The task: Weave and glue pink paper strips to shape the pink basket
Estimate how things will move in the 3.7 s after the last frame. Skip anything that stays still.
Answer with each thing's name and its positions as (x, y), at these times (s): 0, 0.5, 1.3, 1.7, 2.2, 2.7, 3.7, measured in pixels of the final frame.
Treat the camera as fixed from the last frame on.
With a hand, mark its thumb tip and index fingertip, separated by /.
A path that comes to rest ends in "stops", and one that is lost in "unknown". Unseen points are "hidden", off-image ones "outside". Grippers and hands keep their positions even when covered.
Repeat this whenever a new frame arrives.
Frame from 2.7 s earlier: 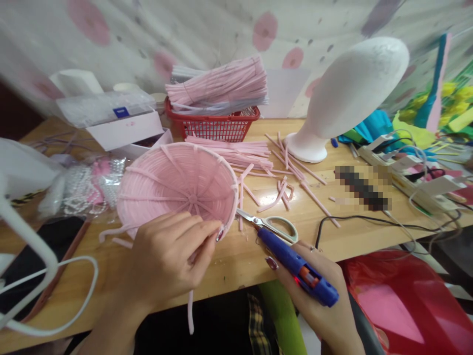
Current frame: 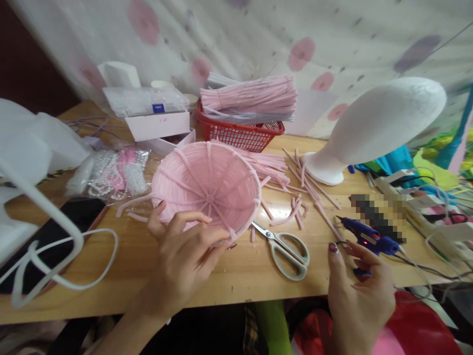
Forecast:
left hand: (222, 235)/(228, 237) (222, 234)/(227, 238) (228, 233)/(236, 237) (229, 232)/(236, 236) (229, 231)/(235, 235) (226, 229)/(236, 235) (247, 302)/(254, 314)
right hand: (333, 244)/(343, 245) (323, 241)/(335, 243) (243, 242)/(241, 251) (244, 235)/(241, 247) (242, 236)/(240, 245) (242, 237)/(239, 243) (247, 280)/(250, 291)

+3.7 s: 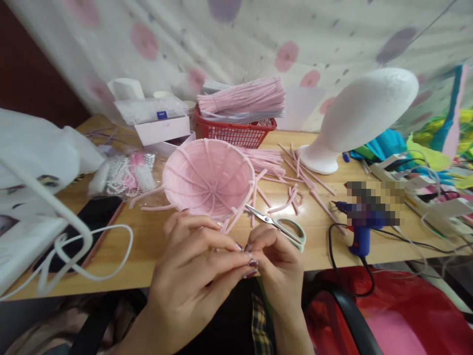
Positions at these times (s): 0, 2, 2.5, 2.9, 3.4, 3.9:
left hand: (244, 256)/(250, 262) (232, 267)/(242, 280) unknown
right hand: (245, 244)/(249, 256) (247, 316)/(253, 275) (272, 240)/(256, 235) (283, 242)/(283, 253) (329, 226)/(314, 258) (294, 233)/(294, 242)

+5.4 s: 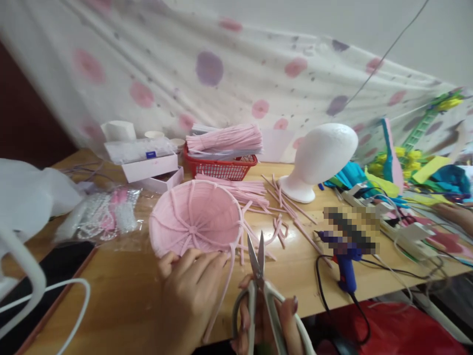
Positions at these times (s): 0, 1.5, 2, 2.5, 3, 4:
pink woven basket: (197, 223) (193, 224) (190, 224) (189, 228) (187, 228) (171, 217)
pale-handled scissors: (262, 294) (250, 280) (252, 279) (249, 272) (249, 270) (259, 264)
left hand: (219, 260)/(229, 258) (219, 261)/(229, 258) (215, 260)/(226, 259) (220, 267)/(230, 261) (217, 266)/(226, 263) (161, 252)/(174, 245)
right hand: (282, 292)/(239, 287) (227, 268)/(236, 284) (229, 265)/(237, 274) (230, 259)/(234, 264) (226, 257)/(238, 269) (262, 267)/(253, 253)

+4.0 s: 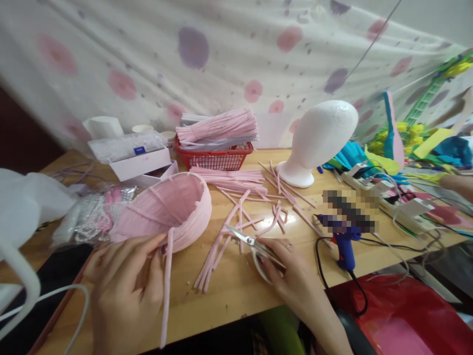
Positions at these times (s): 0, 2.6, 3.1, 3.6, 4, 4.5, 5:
pink woven basket: (164, 214) (164, 219) (167, 217) (168, 219) (167, 217) (169, 221) (185, 230)
pale-handled scissors: (259, 251) (278, 258) stops
left hand: (156, 250)/(170, 241) (164, 262)/(174, 254) (165, 265)/(175, 259) (171, 263)/(181, 256) (167, 263)/(179, 256) (176, 263)/(188, 256) (205, 256)/(205, 242)
right hand: (262, 254)/(253, 241) (269, 192)/(269, 194) (293, 209)/(294, 202) (380, 182)/(287, 185) (323, 179)/(266, 176) (274, 215)/(258, 190) (321, 250)/(312, 234)

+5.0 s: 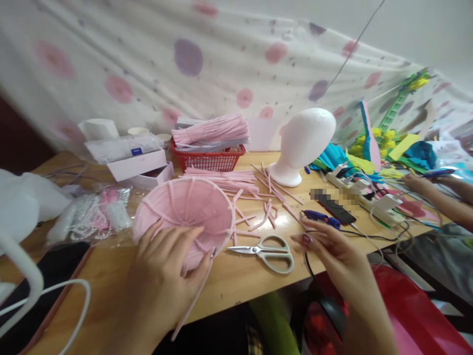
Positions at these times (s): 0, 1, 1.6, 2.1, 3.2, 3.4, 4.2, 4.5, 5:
pink woven basket: (183, 222) (178, 218) (180, 209) (180, 208) (180, 208) (180, 208) (180, 209) stops
blue hot glue gun: (323, 221) hidden (258, 230) (256, 229) (259, 234) (259, 235) (256, 234) (265, 235) (332, 221)
left hand: (202, 246)/(202, 233) (200, 242)/(207, 229) (197, 225)/(194, 227) (195, 223)/(195, 226) (193, 226)/(195, 231) (194, 226)/(195, 232) (191, 227)/(193, 234) (189, 226)/(191, 232) (200, 234)/(196, 227)

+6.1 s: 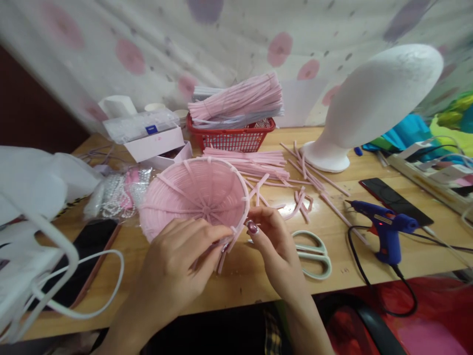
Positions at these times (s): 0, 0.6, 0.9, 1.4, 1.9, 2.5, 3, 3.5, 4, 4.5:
pink woven basket: (194, 203) (195, 203) (195, 203) (194, 203) (194, 203) (193, 200) (200, 215) stops
left hand: (219, 239)/(231, 237) (218, 240)/(219, 233) (217, 240)/(216, 231) (217, 241)/(214, 230) (218, 239)/(213, 230) (220, 232)/(216, 229) (247, 266)/(252, 252) (253, 314)/(268, 338) (219, 308)/(218, 352) outside
right hand: (247, 222)/(246, 215) (237, 230)/(246, 217) (236, 232)/(247, 216) (237, 233)/(248, 216) (236, 232)/(246, 217) (249, 227)/(252, 219) (249, 249)/(258, 262) (253, 315)/(279, 305) (305, 269)/(305, 281) (297, 325)/(296, 305)

